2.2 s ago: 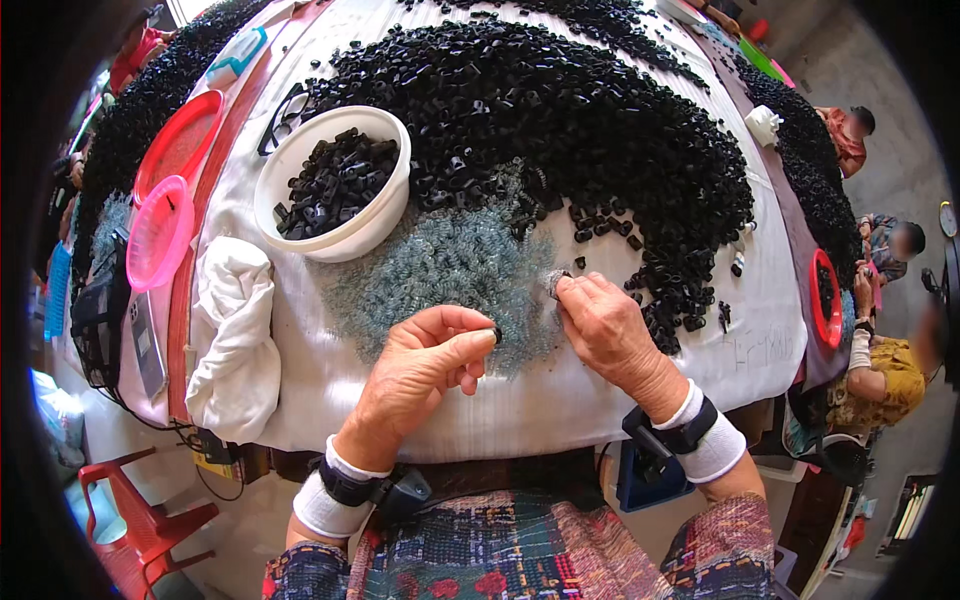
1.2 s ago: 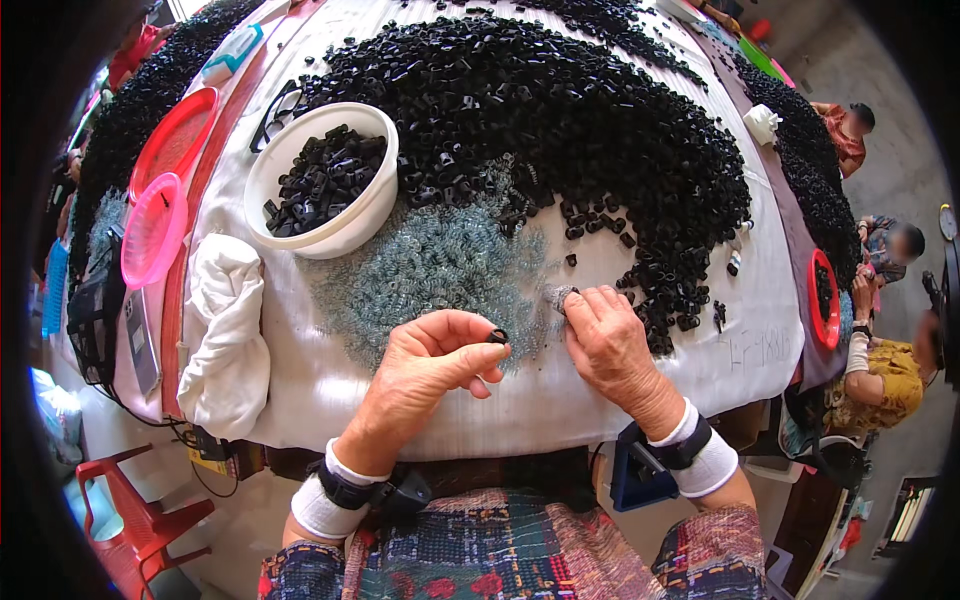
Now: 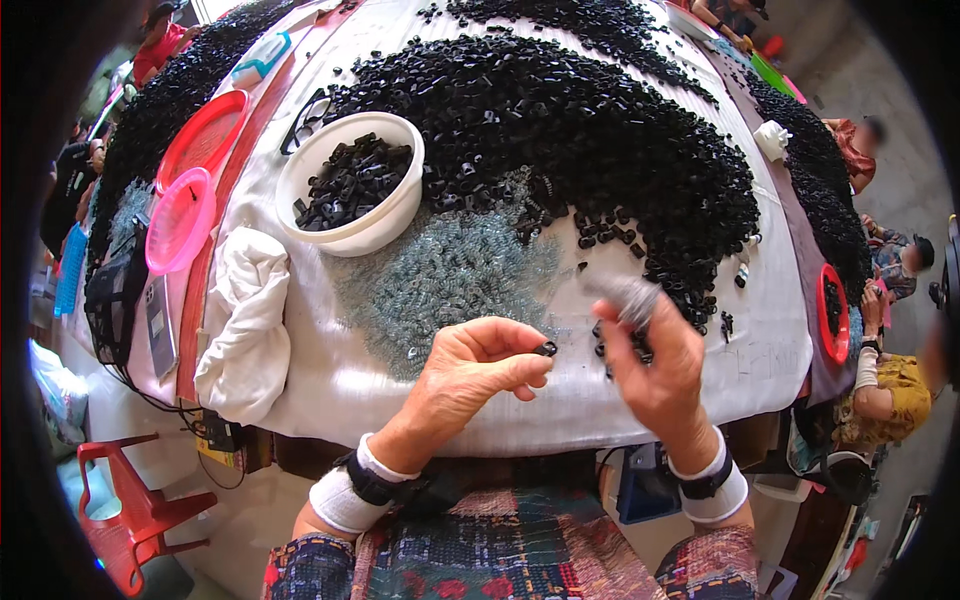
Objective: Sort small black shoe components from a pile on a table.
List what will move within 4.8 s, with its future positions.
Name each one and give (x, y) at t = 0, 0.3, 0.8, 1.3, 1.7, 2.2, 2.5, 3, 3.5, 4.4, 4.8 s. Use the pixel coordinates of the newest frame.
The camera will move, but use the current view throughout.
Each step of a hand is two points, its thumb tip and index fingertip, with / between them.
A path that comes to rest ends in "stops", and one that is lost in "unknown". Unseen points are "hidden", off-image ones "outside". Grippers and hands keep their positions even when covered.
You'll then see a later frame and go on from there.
black plastic cord lock housing: (547, 349) (532, 342) (520, 334) (522, 335) (527, 341) (548, 337) (546, 340) (544, 339) (536, 344) (546, 353) (560, 352)
small black plastic plunger: hidden hidden hidden hidden hidden (565, 321) (555, 328) (553, 330) (542, 339) (556, 341) (563, 343)
left hand: (540, 363)/(543, 346) (523, 354)/(526, 338) (510, 346)/(515, 333) (516, 347)/(518, 334) (522, 349)/(522, 339) (546, 350)/(544, 336) (548, 350)/(546, 339) (546, 345)/(545, 337) (538, 347)/(539, 348) (544, 353)/(543, 362) (533, 342)/(547, 348)
right hand: (615, 322)/(615, 285) (638, 272)/(633, 246) (589, 263)/(593, 248) (598, 275)/(595, 249) (605, 276)/(601, 251) (571, 326)/(589, 279) (562, 336)/(582, 294) (560, 336)/(574, 310) (549, 349)/(556, 319) (536, 372)/(547, 334) (553, 364)/(569, 334)

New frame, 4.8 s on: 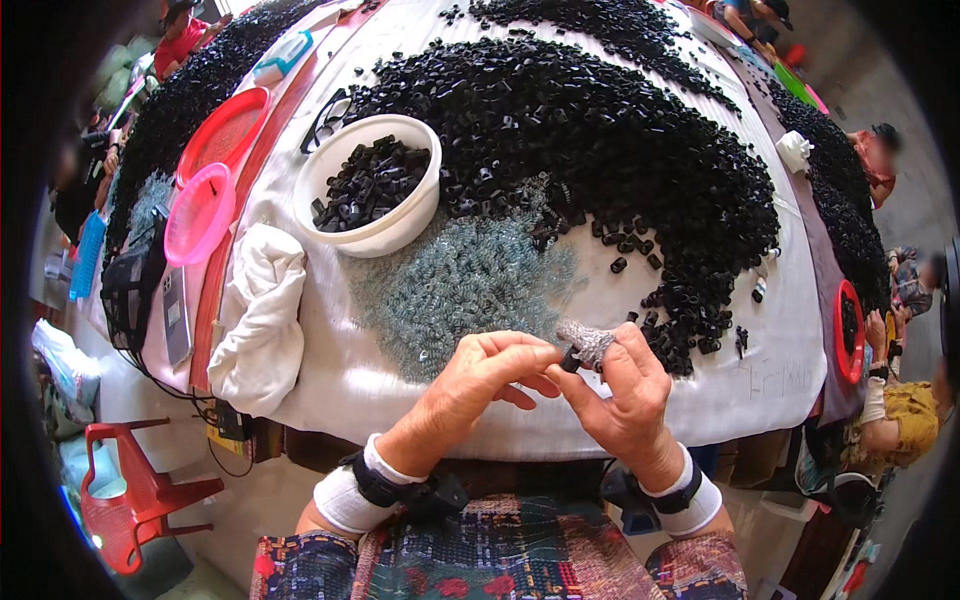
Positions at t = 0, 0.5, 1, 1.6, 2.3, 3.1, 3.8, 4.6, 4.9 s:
black plastic cord lock housing: (570, 361) (558, 371) (480, 267) hidden hidden hidden hidden hidden hidden
black plastic cord lock housing: hidden hidden hidden hidden (610, 301) (535, 364) (546, 347) (562, 363) (552, 360)
left hand: (543, 351)/(558, 356) (552, 376)/(556, 377) (460, 264)/(482, 270) (358, 200)/(392, 181) (506, 335)/(520, 331) (526, 369)/(532, 355) (537, 356)/(544, 344) (560, 377)/(562, 359) (549, 373)/(556, 359)
right hand: (563, 373)/(580, 345) (554, 383)/(569, 361) (650, 295)/(650, 259) (635, 336)/(624, 304) (613, 307)/(610, 283) (615, 328)/(613, 292) (632, 305)/(629, 280) (596, 366)/(595, 334) (592, 382)/(580, 352)

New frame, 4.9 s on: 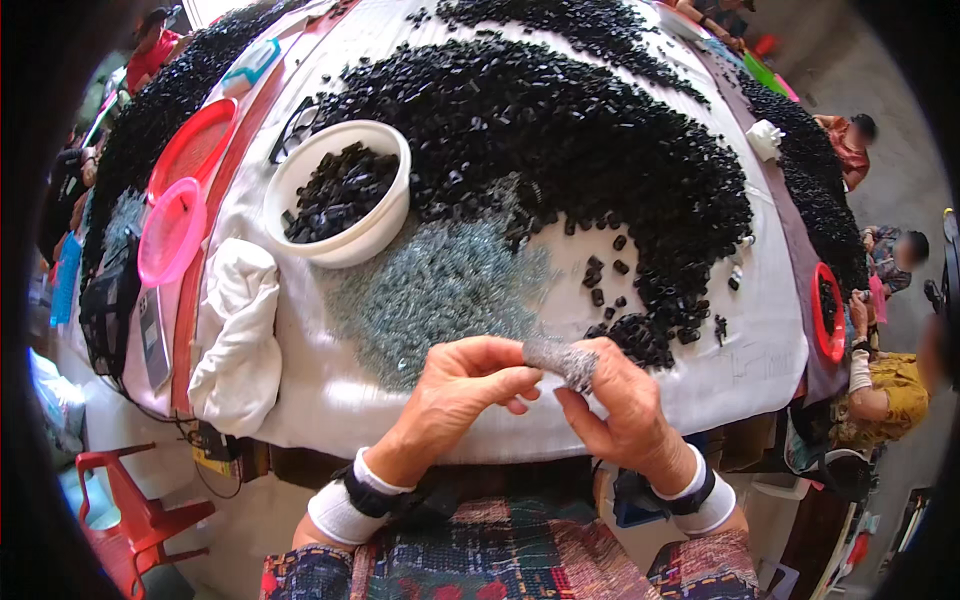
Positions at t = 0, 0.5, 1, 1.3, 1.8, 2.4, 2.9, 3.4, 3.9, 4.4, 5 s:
black plastic cord lock housing: (532, 361) (514, 358) (525, 358) (535, 358) (543, 363) (534, 361) (535, 352) (538, 360) (542, 364) (545, 367) (543, 378)
left hand: (530, 374)/(535, 360) (508, 370)/(515, 354) (517, 369)/(522, 353) (528, 370)/(533, 356) (542, 377)/(542, 356) (535, 369)/(535, 355) (528, 357)/(532, 356) (530, 359)/(538, 359) (532, 367)/(538, 369) (533, 367)/(545, 372) (527, 375)/(539, 378)
right hand: (574, 380)/(560, 351) (652, 284)/(644, 268) (623, 303)/(628, 291) (621, 303)/(621, 282) (568, 361)/(585, 317) (553, 359)/(561, 334) (533, 383)/(552, 326) (525, 380)/(544, 337) (528, 384)/(546, 361) (538, 382)/(557, 358) (536, 390)/(553, 364)

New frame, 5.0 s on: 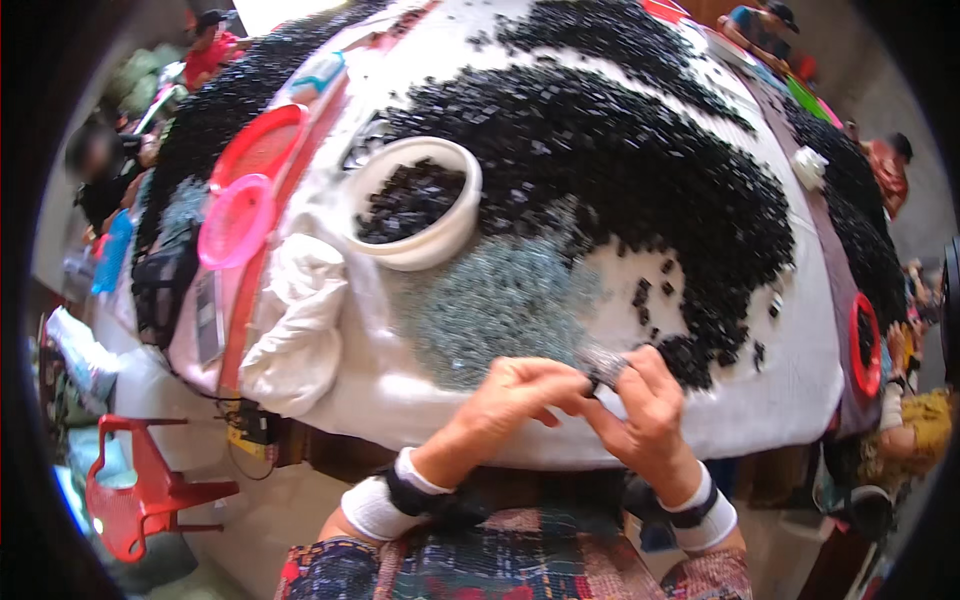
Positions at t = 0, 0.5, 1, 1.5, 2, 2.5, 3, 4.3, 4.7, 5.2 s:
black plastic cord lock housing: hidden hidden hidden (631, 327) (557, 377) (545, 353) (563, 354) (577, 379) (579, 370) (559, 362)
left hand: (576, 381)/(586, 386) (473, 260)/(497, 269) (458, 268)/(487, 267) (547, 346)/(557, 342) (552, 380)/(553, 371) (539, 355)/(541, 345) (558, 365)/(562, 346) (573, 389)/(578, 368) (570, 384)/(577, 368) (552, 372)/(556, 357)
right hand: (582, 397)/(600, 372) (684, 333)/(698, 294) (673, 320)/(671, 296) (636, 341)/(643, 303) (618, 332)/(613, 305) (633, 288)/(636, 272) (605, 348)/(600, 316) (591, 374)/(594, 351) (615, 375)/(613, 341) (678, 324)/(679, 308)

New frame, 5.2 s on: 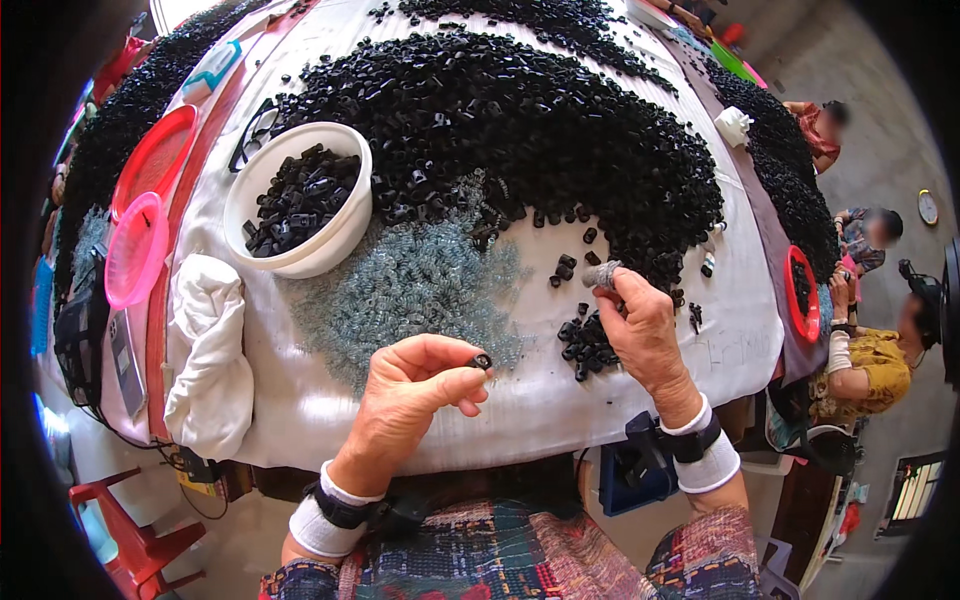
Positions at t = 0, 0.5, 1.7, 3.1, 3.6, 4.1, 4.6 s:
black plastic cord lock housing: (482, 361) (490, 356) (510, 359) (503, 338) (508, 338) (519, 344) (521, 354)
left hand: (475, 374)/(477, 355) (481, 369)/(483, 350) (508, 370)/(508, 359) (493, 338)/(501, 337) (502, 342)/(507, 340) (491, 336)/(502, 336) (511, 359)/(518, 360)
right hand: (606, 294)/(606, 278) (587, 305)/(588, 294) (523, 355)/(534, 327) (496, 355)/(516, 340) (506, 355)/(524, 345) (511, 352)/(531, 342) (518, 368)/(535, 345)

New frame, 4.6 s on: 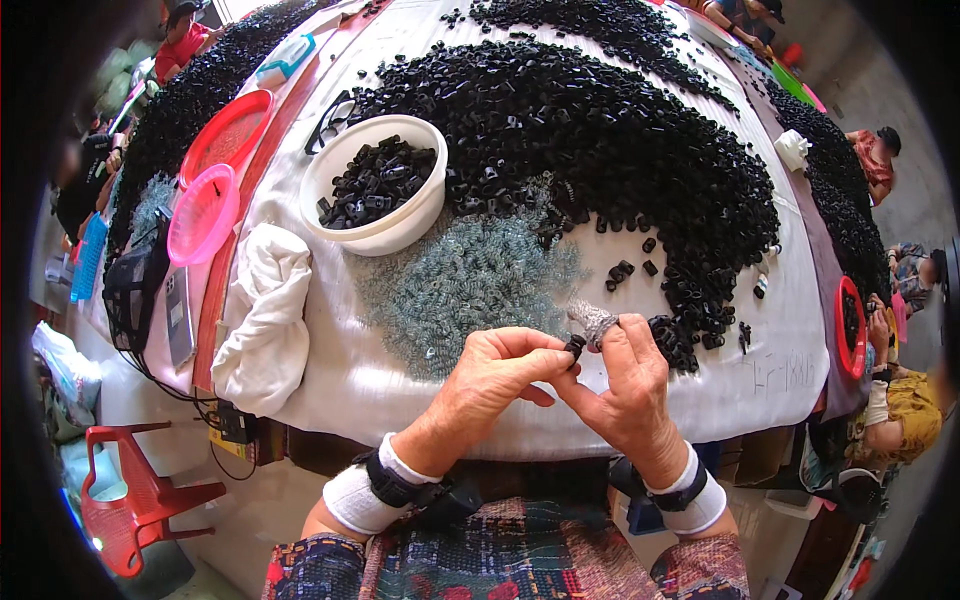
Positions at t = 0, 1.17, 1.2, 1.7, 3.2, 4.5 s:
black plastic cord lock housing: (573, 348) (386, 186) (384, 183) hidden hidden hidden
left hand: (563, 351)/(570, 355) (370, 196)/(394, 189) (362, 193)/(386, 185) (343, 181)/(362, 166) (500, 298)/(511, 294) (526, 337)/(535, 322)
right hand: (569, 363)/(588, 341) (624, 376)/(638, 374) (626, 368)/(639, 366) (635, 279)/(634, 269) (637, 286)/(635, 262) (613, 347)/(610, 329)

